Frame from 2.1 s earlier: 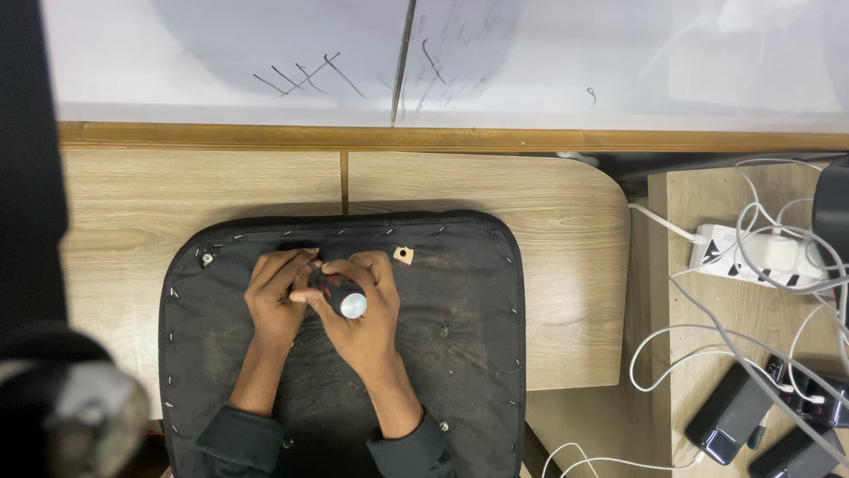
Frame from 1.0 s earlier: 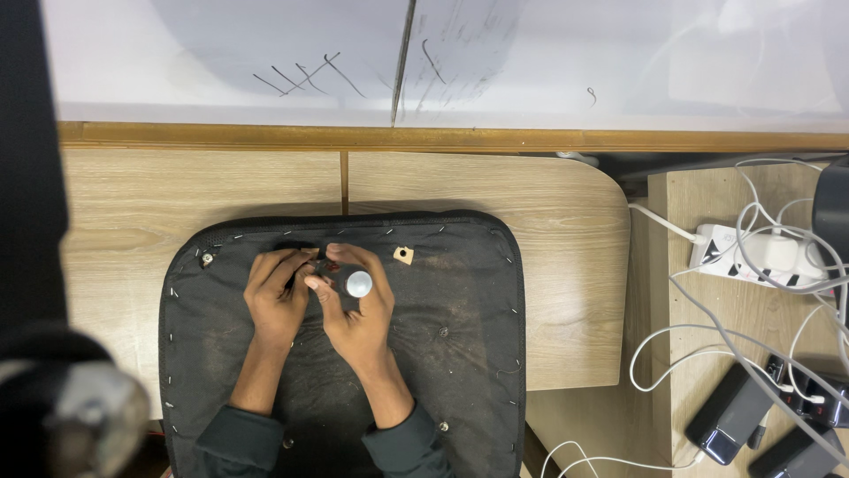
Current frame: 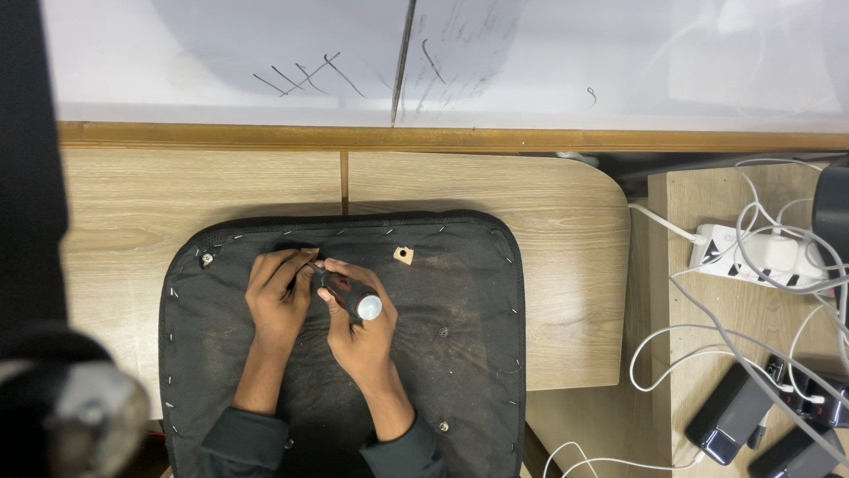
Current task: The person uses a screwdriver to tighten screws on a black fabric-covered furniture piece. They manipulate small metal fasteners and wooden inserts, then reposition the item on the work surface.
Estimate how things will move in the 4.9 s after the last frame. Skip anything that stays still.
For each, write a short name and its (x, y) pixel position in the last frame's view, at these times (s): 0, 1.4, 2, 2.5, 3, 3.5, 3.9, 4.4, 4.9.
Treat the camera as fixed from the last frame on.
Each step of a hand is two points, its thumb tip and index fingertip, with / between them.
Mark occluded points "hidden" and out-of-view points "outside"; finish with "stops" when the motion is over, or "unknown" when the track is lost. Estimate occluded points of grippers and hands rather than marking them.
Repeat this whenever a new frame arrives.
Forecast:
red and black screwdriver: (338, 284) (352, 274) (344, 283) (343, 287) (339, 300) (339, 302) (344, 290) (346, 289) (343, 282)
right hand: (324, 289)/(331, 266) (340, 291)/(371, 248) (344, 305)/(400, 259) (342, 313)/(367, 274) (339, 323)/(350, 281) (334, 331)/(362, 276) (330, 324)/(369, 280) (328, 305)/(366, 273) (327, 299)/(366, 262)

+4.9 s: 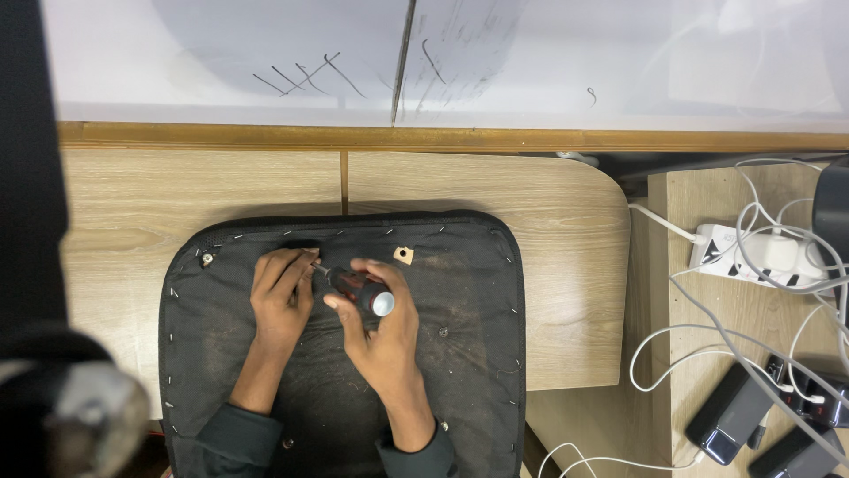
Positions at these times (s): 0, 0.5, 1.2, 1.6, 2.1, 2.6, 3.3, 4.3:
red and black screwdriver: (345, 281) (336, 281) (330, 288) (332, 283) (340, 279) (347, 272) (329, 288) (359, 250)
left hand: (311, 261)/(314, 254) (306, 262)/(307, 251) (281, 274)/(302, 250) (285, 269)/(305, 246) (254, 258)/(264, 243) (283, 276)/(284, 260) (284, 269)/(287, 269) (291, 270)/(295, 271)
right hand: (328, 299)/(368, 262) (314, 291)/(363, 260) (332, 310)/(355, 261) (310, 306)/(356, 253) (318, 291)/(353, 251) (334, 279)/(357, 252) (317, 294)/(339, 248) (357, 287)/(357, 272)

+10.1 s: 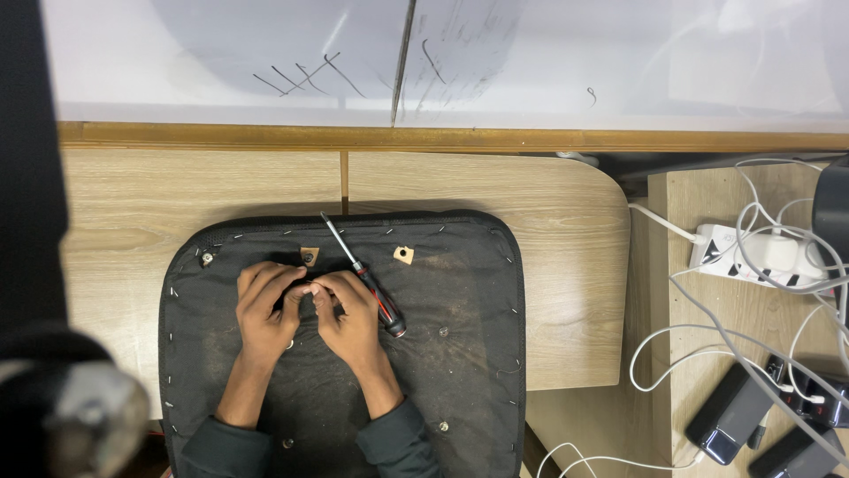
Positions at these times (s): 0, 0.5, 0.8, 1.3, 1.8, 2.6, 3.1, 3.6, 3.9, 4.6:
thin metal wire piece: (312, 284) (314, 288) (320, 288) (320, 288) (320, 288) (313, 287) hidden hidden hidden (295, 290)
left hand: (308, 280)/(305, 270) (307, 287)/(313, 282) (307, 291)/(316, 285) (312, 291)/(317, 288) (312, 290)/(316, 287) (308, 287)/(312, 287) (310, 288)/(311, 285) (310, 290)/(307, 287) (304, 291)/(304, 290) (292, 291)/(298, 294)
right hand: (311, 287)/(309, 282) (316, 290)/(312, 290) (319, 292)/(317, 293) (320, 292)/(319, 297) (322, 294)/(319, 296) (325, 295)/(317, 286) (320, 291)/(318, 283) (324, 292)/(316, 285) (316, 295)/(310, 287) (301, 300)/(298, 288)

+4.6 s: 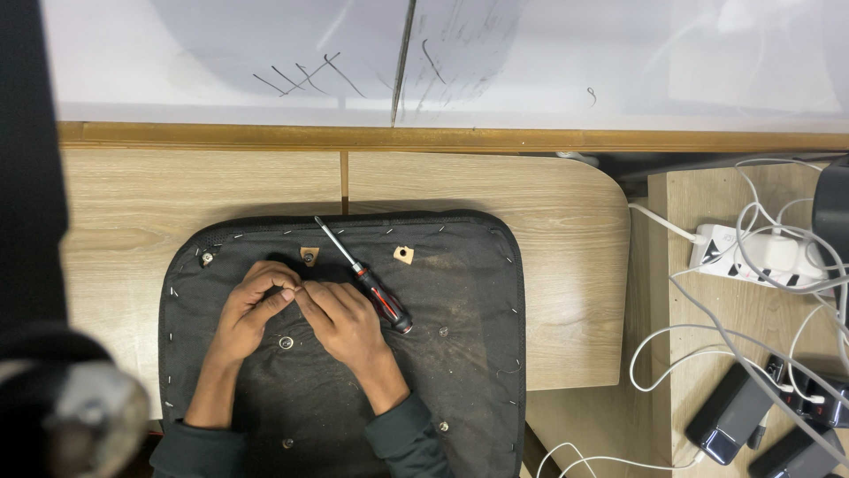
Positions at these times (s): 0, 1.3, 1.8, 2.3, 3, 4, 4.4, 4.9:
left hand: (291, 291)/(298, 294) (306, 293)/(307, 288) (299, 296)/(299, 293) (300, 299)/(303, 298) (301, 301)/(303, 298) (307, 298)/(305, 291) (288, 276)/(288, 274) (291, 271)/(289, 270)
right hand: (301, 300)/(297, 288) (317, 290)/(309, 290) (311, 298)/(304, 289) (310, 299)/(303, 292) (311, 299)/(305, 293) (321, 294)/(311, 290) (314, 276)/(316, 261) (317, 274)/(298, 249)

